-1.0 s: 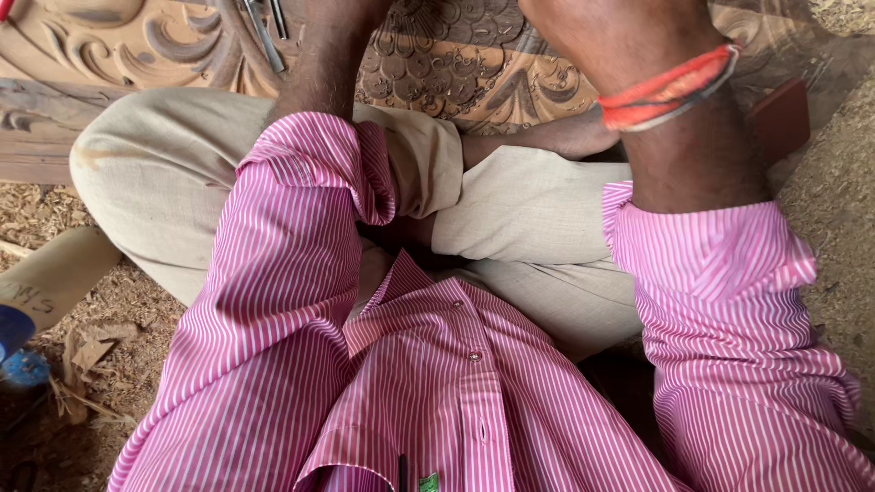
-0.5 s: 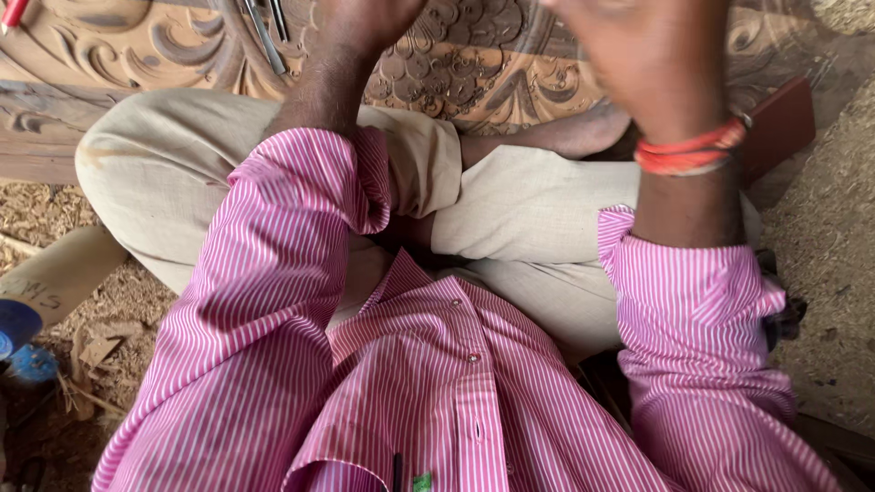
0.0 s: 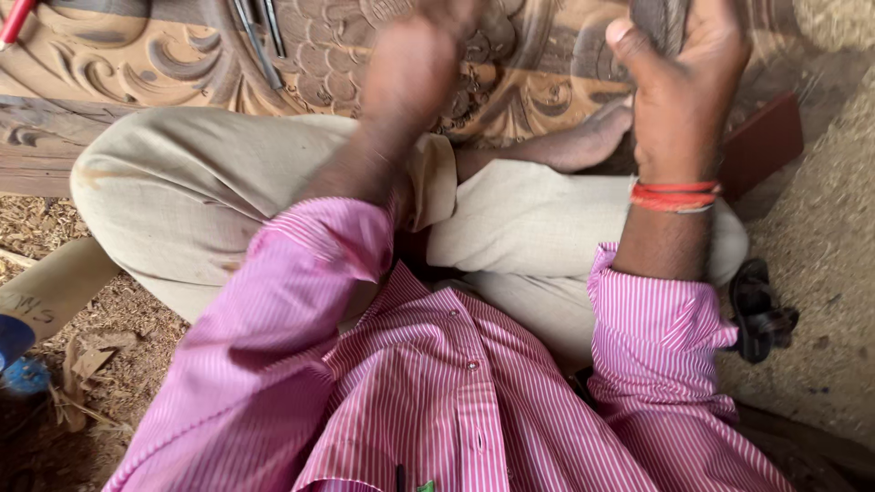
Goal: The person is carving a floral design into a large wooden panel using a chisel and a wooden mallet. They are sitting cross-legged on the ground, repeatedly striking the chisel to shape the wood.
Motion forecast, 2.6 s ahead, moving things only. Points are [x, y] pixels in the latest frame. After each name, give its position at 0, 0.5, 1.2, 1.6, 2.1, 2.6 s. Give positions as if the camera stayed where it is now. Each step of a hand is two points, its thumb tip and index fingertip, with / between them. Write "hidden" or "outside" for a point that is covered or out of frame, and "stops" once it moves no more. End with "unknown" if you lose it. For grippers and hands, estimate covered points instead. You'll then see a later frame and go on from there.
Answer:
long wooden mallet: [659, 22] [599, 2] [552, 18] [545, 7] [569, 28] [556, 42]
right hand: [613, 29]/outside [559, 42]/outside [484, 105]/[534, 72] [478, 105]/[585, 62] [475, 112]/[569, 79] [479, 115]/[567, 83]

